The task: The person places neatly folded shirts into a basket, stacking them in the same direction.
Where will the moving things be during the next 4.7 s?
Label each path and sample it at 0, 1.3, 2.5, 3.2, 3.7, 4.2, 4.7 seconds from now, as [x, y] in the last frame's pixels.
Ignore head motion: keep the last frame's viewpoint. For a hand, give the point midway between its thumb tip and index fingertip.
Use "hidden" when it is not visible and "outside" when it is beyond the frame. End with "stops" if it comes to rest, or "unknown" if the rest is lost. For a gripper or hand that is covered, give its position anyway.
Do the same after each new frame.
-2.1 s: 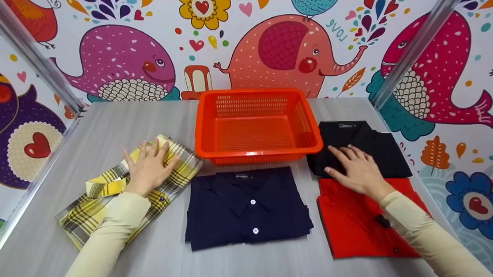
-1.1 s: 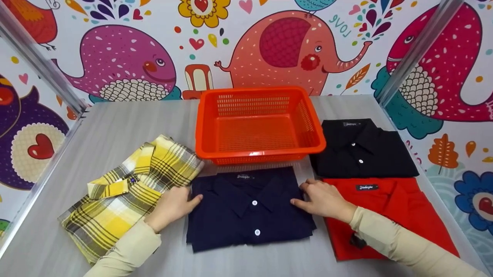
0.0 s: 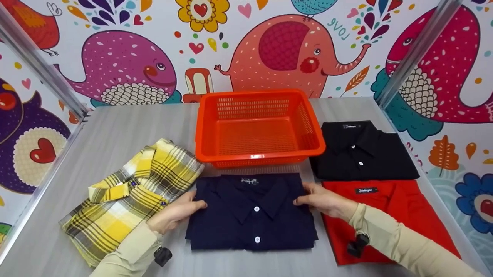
navy blue folded shirt: [252, 212] [263, 209] [265, 174] [263, 128] [259, 105] [257, 109] [256, 125]
left hand: [200, 201] [213, 203] [212, 177] [208, 133] [205, 109] [206, 107] [210, 117]
right hand: [293, 198] [306, 196] [312, 167] [313, 121] [307, 95] [300, 97] [293, 111]

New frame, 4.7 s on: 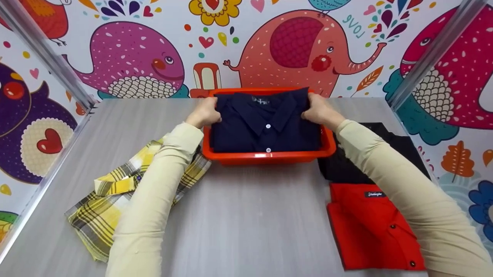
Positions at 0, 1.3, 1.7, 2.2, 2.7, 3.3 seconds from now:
navy blue folded shirt: [265, 123] [264, 133] stops
left hand: [218, 113] [193, 117] [174, 130] [172, 148] [174, 162] [199, 182]
right hand: [304, 110] [311, 118] [326, 122] [352, 136] [371, 154] [397, 172]

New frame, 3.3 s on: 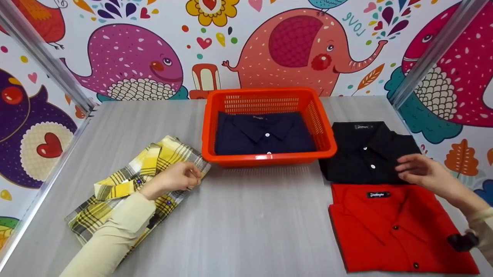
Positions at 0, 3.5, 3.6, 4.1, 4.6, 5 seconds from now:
red folded shirt: [394, 227] [375, 228] [370, 227] [352, 225] [332, 217] [317, 206]
left hand: [199, 185] [331, 210] [323, 208] [304, 206] [284, 200] [271, 193]
right hand: [400, 172] [410, 214] [407, 213] [387, 212] [372, 204] [362, 197]

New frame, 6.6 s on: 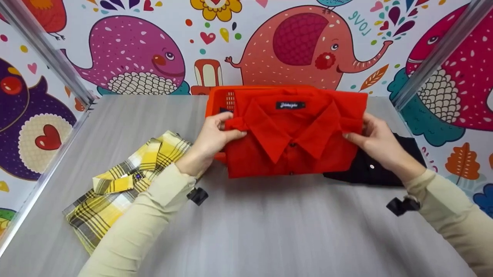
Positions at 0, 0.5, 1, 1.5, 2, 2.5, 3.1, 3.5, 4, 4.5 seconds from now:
red folded shirt: [293, 132] [280, 110] [273, 106] [270, 120] [268, 124] [267, 131] stops
left hand: [245, 130] [233, 104] [229, 100] [226, 118] [224, 120] [223, 117] [219, 116] [213, 118] [197, 126] [187, 144]
right hand: [341, 129] [328, 104] [318, 98] [313, 113] [312, 122] [316, 118] [318, 121] [328, 120] [347, 123] [334, 133]

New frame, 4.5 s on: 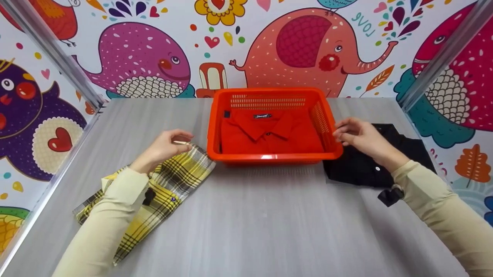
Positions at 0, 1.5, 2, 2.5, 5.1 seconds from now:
left hand: [192, 146] [89, 197] unknown
right hand: [337, 135] [278, 182] [252, 189] [222, 181] [200, 184]

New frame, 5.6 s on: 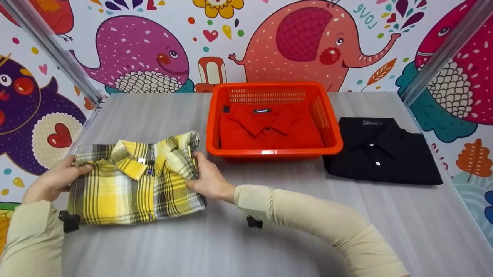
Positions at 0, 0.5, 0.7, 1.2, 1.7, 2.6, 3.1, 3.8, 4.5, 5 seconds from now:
yellow plaid folded shirt: [137, 181] [148, 168] [155, 170] [188, 164] [235, 156] [276, 143] [272, 134] [271, 100] [273, 117] [273, 125]
right hand: [189, 171] [203, 159] [211, 162] [248, 161] [297, 155] [341, 147] [336, 137] [329, 96] [323, 109] [326, 118]

